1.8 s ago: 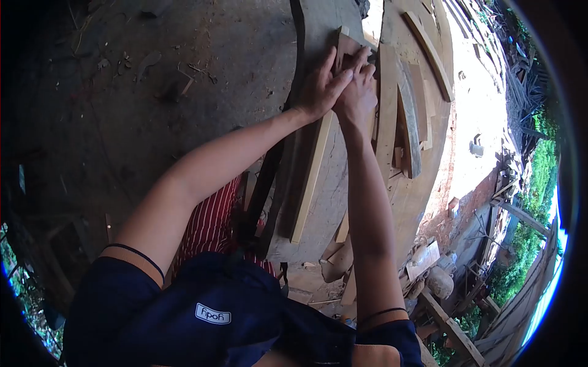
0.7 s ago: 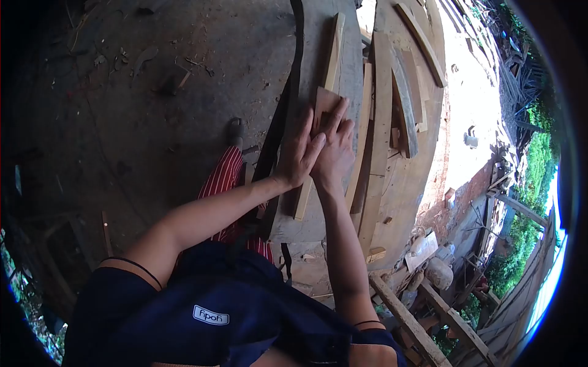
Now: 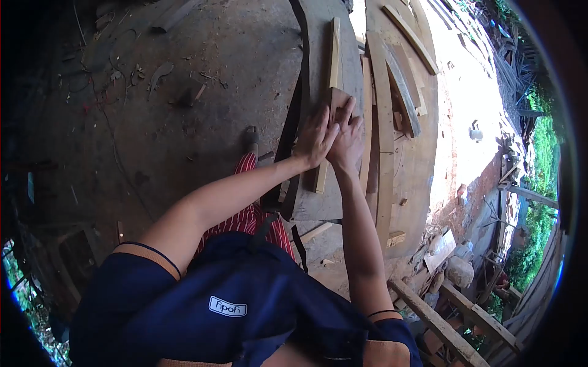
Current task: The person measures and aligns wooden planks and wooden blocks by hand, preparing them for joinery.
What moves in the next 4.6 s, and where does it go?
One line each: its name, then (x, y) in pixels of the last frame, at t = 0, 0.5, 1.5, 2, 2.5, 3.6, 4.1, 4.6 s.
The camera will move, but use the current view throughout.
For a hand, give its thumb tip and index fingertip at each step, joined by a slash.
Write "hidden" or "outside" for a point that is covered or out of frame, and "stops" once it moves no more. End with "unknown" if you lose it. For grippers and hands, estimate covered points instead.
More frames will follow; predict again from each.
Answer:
wooden hand plane: (338, 110) (342, 193) (335, 194) (334, 196) (338, 196) stops
long thin pale wood strip: (329, 106) (328, 96) (330, 118) (331, 110) (342, 102) (326, 120) (308, 126) (306, 119)
left hand: (336, 127)/(325, 105) (322, 185)/(315, 159) (302, 204)/(291, 172) (319, 193)/(313, 173) (292, 218)/(308, 199) (278, 202)/(304, 194) (285, 203)/(286, 196) (287, 202)/(287, 195)
right hand: (325, 123)/(355, 100) (326, 201)/(364, 187) (326, 206)/(356, 185) stops

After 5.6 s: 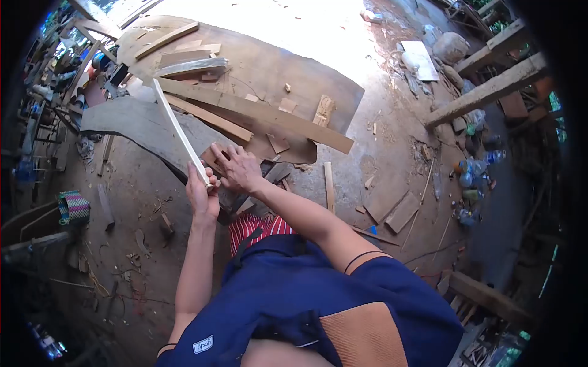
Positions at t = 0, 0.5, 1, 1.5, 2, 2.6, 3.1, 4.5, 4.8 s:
wooden hand plane: (219, 160) (231, 153) (225, 153) (221, 155) (217, 163) (216, 164) (153, 143) (149, 134) (151, 133)
long thin pale wood strip: (180, 131) (194, 109) (206, 106) (242, 91) (242, 79) stops
left hand: (189, 162)/(204, 162) (208, 126)/(223, 129) (227, 119)/(244, 122) (260, 128)/(263, 122) (202, 180)/(206, 173) (195, 177)/(200, 170) (147, 184)/(150, 179) (119, 187)/(121, 183) (113, 202)/(114, 198)
right hand: (224, 176)/(216, 144) (220, 168)/(223, 153) (234, 154)/(223, 141) (221, 163)/(215, 142) (225, 178)/(213, 145) (228, 179)/(214, 147) (168, 156)/(156, 126) (161, 145)/(150, 120) (165, 144)/(152, 119)

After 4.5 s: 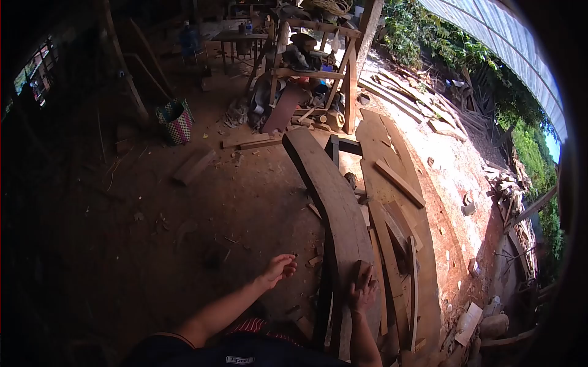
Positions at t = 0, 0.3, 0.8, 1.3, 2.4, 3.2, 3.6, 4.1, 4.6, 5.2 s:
wooden hand plane: (364, 275) (363, 275) (363, 275) (363, 276) (362, 276) (347, 204) (348, 202) (346, 208) stops
short thick wooden batten: (401, 183) (401, 183) (401, 183) (401, 183) (401, 183) (401, 183) (401, 183) (401, 183) (398, 185) (388, 175)
left hand: (290, 259)/(294, 258) (269, 257)/(273, 255) (264, 258)/(268, 255) (257, 254)/(261, 251) (329, 166)/(335, 168) (271, 5)/(291, 2) (277, 2)/outside (319, 4)/outside outside outside
right hand: (353, 285)/(373, 267) (354, 285)/(373, 267) (354, 284)/(373, 266) (354, 284)/(374, 267) (353, 285)/(375, 267) (336, 210)/(357, 196) (339, 201)/(358, 197) (367, 178)/(375, 173) (390, 182)/(391, 176) (381, 176)/(384, 162)

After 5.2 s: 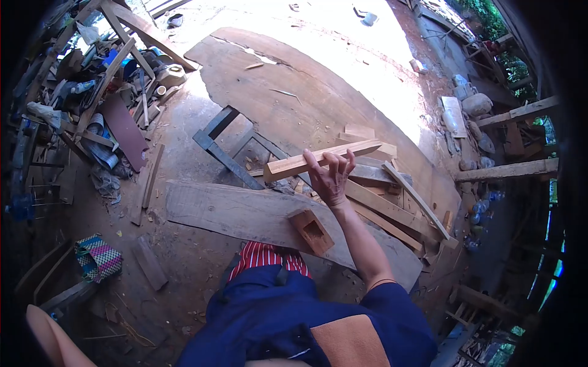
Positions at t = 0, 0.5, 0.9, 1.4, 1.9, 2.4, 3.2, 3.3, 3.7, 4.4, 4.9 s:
wooden hand plane: (311, 232) (311, 232) (311, 232) (311, 232) (311, 232) (306, 228) (369, 297) (387, 292) (421, 300) (449, 267) (418, 274)
short thick wooden batten: (322, 159) (385, 257) (379, 263) (381, 258) stops
right hand: (314, 164)/(306, 152) (379, 261)/(389, 249) (367, 256)/(371, 243) (370, 257)/(372, 240) (388, 266)/(401, 250) (304, 252)/(314, 226) (377, 318)/(371, 297) (394, 308)/(384, 297) (431, 308)/(420, 304) (457, 276)/(448, 272) (426, 285)/(428, 261)

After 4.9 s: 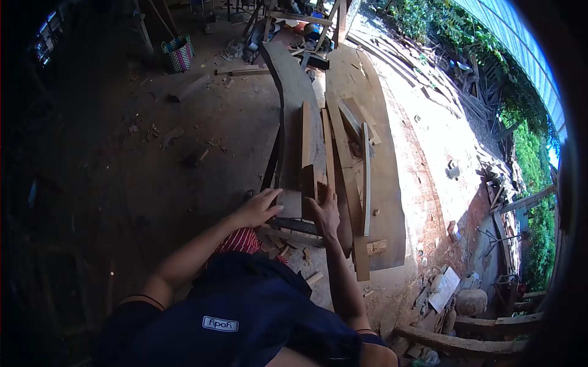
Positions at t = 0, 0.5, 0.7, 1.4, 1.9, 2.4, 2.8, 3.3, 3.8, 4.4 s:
wooden hand plane: (311, 191) (309, 171) (310, 159) (309, 137) (309, 126) (311, 145) (306, 149) (312, 120) (310, 162) (310, 113)
left hand: (282, 207)/(281, 188) (304, 177)/(296, 158) (302, 164)/(297, 146) (303, 143)/(298, 130) (304, 131)/(298, 120) (302, 152)/(298, 140) (298, 157)/(293, 145) (306, 127)/(302, 117) (303, 167)/(297, 153) (304, 118)/(301, 110)
right hand: (307, 198)/(332, 184) (304, 184)/(318, 166) (303, 168)/(320, 148) (302, 147)/(317, 123) (301, 135)/(316, 112) (303, 156)/(312, 131) (299, 158)/(307, 132) (305, 133)/(314, 109) (304, 171)/(311, 143) (302, 124)/(311, 101)

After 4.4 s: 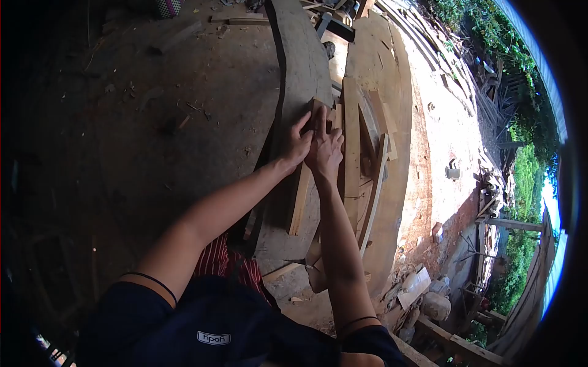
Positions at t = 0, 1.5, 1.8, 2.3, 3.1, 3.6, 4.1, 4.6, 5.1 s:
wooden hand plane: (322, 120) (304, 208) (324, 96) (306, 210) (324, 112) (304, 184) (326, 108) (305, 194) (325, 111)
left hand: (312, 132)/(309, 114) (290, 223)/(289, 200) (315, 108)/(313, 91) (293, 226)/(292, 203) (317, 120)/(317, 101) (291, 202)/(289, 176) (319, 115)/(318, 98) (294, 204)/(289, 179) (317, 115)/(318, 96)
right hand: (307, 139)/(328, 109) (296, 224)/(305, 192) (313, 117)/(327, 88) (296, 228)/(308, 196) (312, 128)/(326, 100) (295, 204)/(302, 173) (311, 123)/(327, 97) (293, 208)/(303, 179) (308, 128)/(324, 101)

